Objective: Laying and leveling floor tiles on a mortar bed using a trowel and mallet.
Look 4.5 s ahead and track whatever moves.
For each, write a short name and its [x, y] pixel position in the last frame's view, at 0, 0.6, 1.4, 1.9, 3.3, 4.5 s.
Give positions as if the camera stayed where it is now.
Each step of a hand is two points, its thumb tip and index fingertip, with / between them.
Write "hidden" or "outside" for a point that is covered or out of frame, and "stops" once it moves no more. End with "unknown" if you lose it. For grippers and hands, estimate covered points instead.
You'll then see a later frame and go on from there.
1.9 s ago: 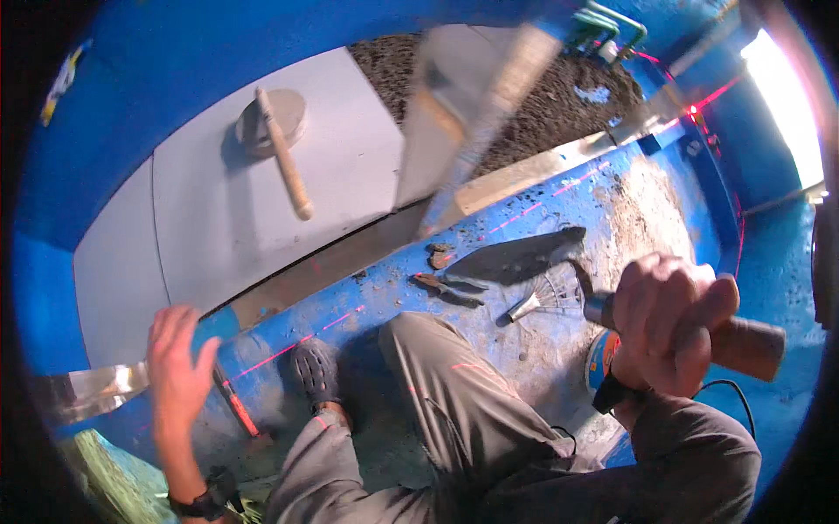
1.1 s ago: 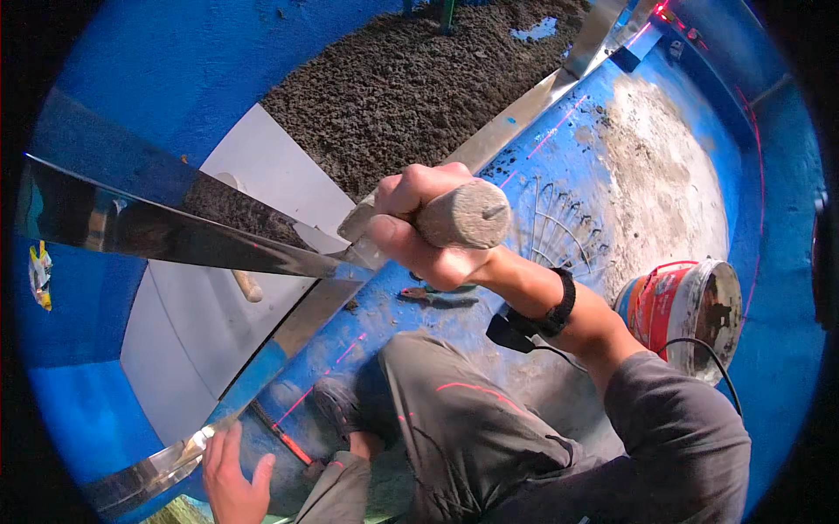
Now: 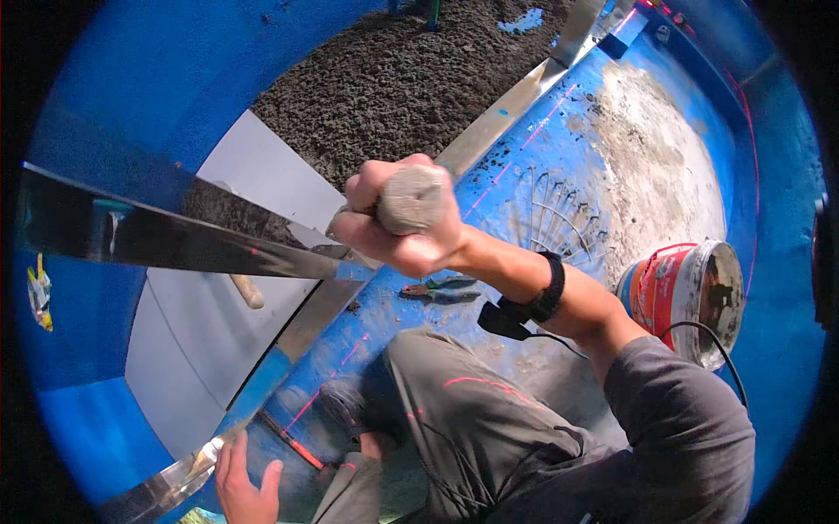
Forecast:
wooden-handled steel trowel: [387, 210] [381, 183] [461, 127] [615, 242] [585, 317] hidden
round-headed mallet with wooden handle: [240, 279] [240, 279] [240, 279] [240, 279] [240, 279] [202, 249]
left hand: [276, 471]/[241, 438] [273, 456]/[239, 428] [358, 436]/[331, 401] [422, 219]/[369, 222] [222, 452]/[208, 452] [273, 375]/[247, 360]
right hand: [343, 233]/[369, 228] [346, 191]/[377, 196] [449, 113]/[460, 116] [657, 216]/[662, 232] [575, 297]/[581, 298] [248, 259]/[255, 251]

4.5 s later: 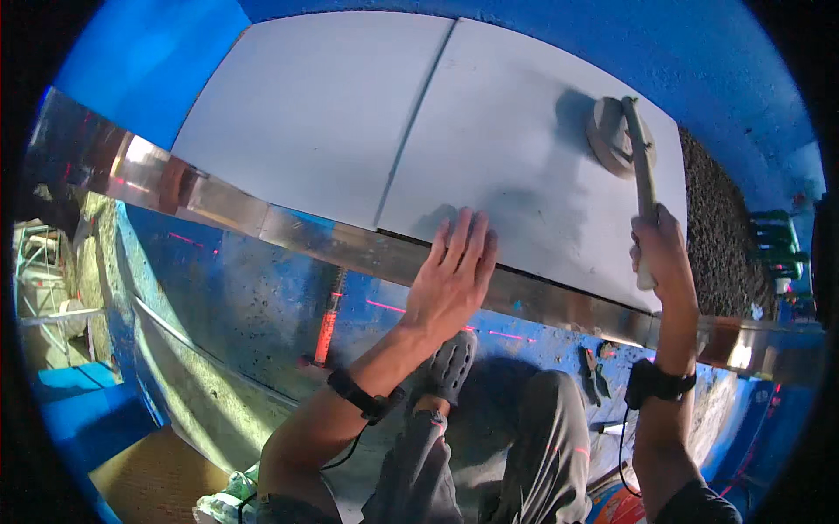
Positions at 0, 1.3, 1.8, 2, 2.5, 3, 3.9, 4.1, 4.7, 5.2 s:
round-headed mallet with wooden handle: [638, 157] [618, 162] [622, 176] [658, 147] [661, 150] [646, 152] [629, 219] [627, 219] [630, 48] [611, 39]
left hand: [483, 281]/[492, 239] [485, 276]/[486, 240] [483, 277]/[485, 244] [479, 275]/[483, 242] [473, 275]/[481, 241] [468, 277]/[480, 241] [459, 274]/[473, 246] [456, 278]/[465, 246] [416, 258]/[423, 220] [420, 259]/[422, 225]
right hand: [634, 219]/[638, 222] [643, 223]/[641, 210] [645, 248]/[647, 229] [682, 241]/[679, 216] [686, 253]/[686, 227] [684, 269]/[684, 238] [640, 315]/[645, 286] [623, 322]/[637, 286] [645, 157]/[644, 134] [637, 131]/[634, 108]

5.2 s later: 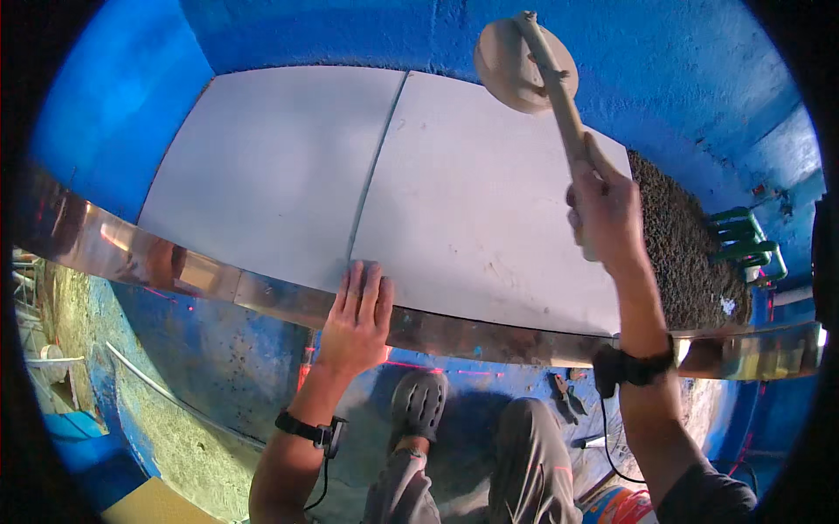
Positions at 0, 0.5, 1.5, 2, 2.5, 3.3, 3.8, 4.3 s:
round-headed mallet with wooden handle: [552, 86] [530, 201] [526, 217] [553, 235] [552, 235] [605, 141] [562, 173] [535, 250]
left hand: [384, 313]/[383, 282] [427, 329]/[431, 293] [435, 322]/[436, 293] [431, 322]/[434, 295] [430, 321]/[433, 295] [430, 322]/[429, 298] [429, 321]/[430, 297] [423, 324]/[423, 303]
right hand: [578, 176]/[576, 151] [570, 275]/[572, 250] [565, 287]/[566, 254] [585, 303]/[587, 278] [582, 301]/[583, 270] [636, 249]/[632, 220] [615, 276]/[609, 248] [575, 337]/[574, 313]

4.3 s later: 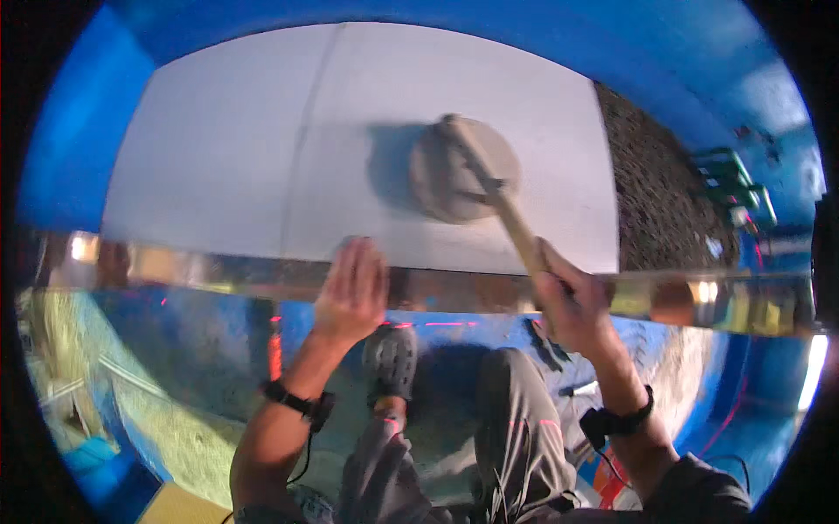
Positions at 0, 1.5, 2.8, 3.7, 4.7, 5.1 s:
round-headed mallet with wooden handle: [488, 187] [487, 161] [555, 128] [542, 133] [456, 124] [502, 77]
left hand: [376, 279]/[374, 257] [392, 225]/[391, 213] [440, 40]/[442, 30] [439, 41]/[442, 29] [332, 110]/[305, 67] [333, 108]/[305, 69]
right hand: [541, 281]/[540, 253] [515, 283]/[529, 240] [543, 207]/[553, 182] [536, 215]/[540, 194] [490, 203]/[496, 184] [516, 173]/[529, 154]

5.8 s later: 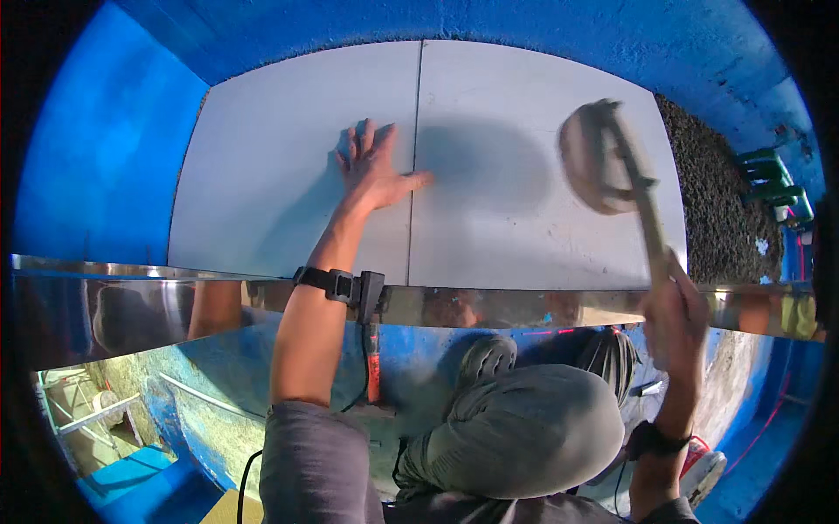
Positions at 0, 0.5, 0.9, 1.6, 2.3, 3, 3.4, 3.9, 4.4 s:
round-headed mallet with wooden handle: [632, 181] [589, 176] [576, 192] [602, 124] [550, 94] [558, 75] [545, 90] [539, 79] [553, 75]
left hand: [430, 182]/[389, 128] [427, 179]/[388, 126] [425, 184]/[385, 127] [422, 187]/[379, 130] [429, 188]/[389, 127] [461, 123]/[437, 97] [458, 124]/[436, 95] [452, 125]/[434, 100] [450, 123]/[432, 98]
right hand: [654, 300]/[669, 260] [640, 268]/[638, 240] [626, 287]/[622, 252] [658, 229]/[646, 199] [590, 145]/[586, 136] [611, 141]/[609, 123] [588, 131]/[582, 125] [576, 117]/[565, 105] [592, 118]/[581, 107]

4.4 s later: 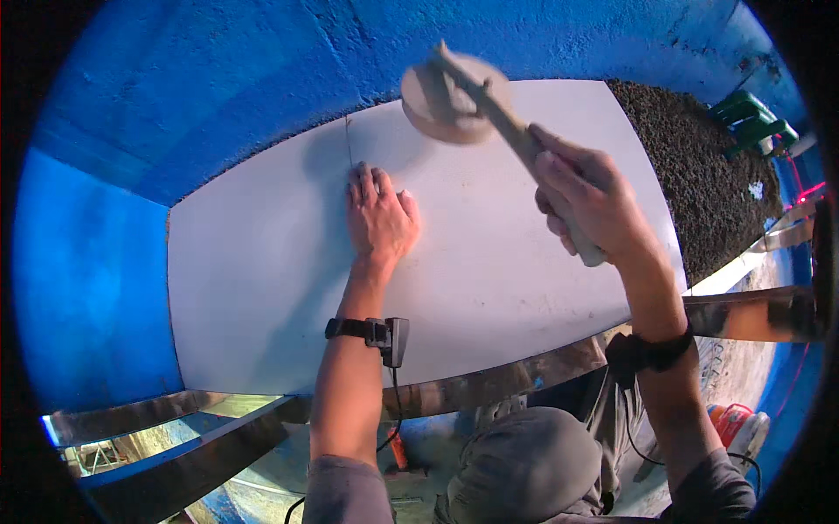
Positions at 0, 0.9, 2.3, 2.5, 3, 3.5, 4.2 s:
round-headed mallet with wooden handle: [492, 114] [492, 133] [609, 174] [599, 195] [599, 210] [599, 210] [599, 191]
left hand: [401, 193]/[376, 171] [400, 194]/[375, 171] [452, 196]/[443, 158] [447, 196]/[439, 158] [315, 307]/[296, 256] [365, 369]/[324, 291] [387, 351]/[335, 278]
right hand: [545, 164]/[532, 145] [537, 174]/[525, 154] [624, 260]/[624, 232] [607, 286]/[599, 287] [672, 280]/[679, 291] [678, 285]/[683, 275] [601, 242]/[599, 218]

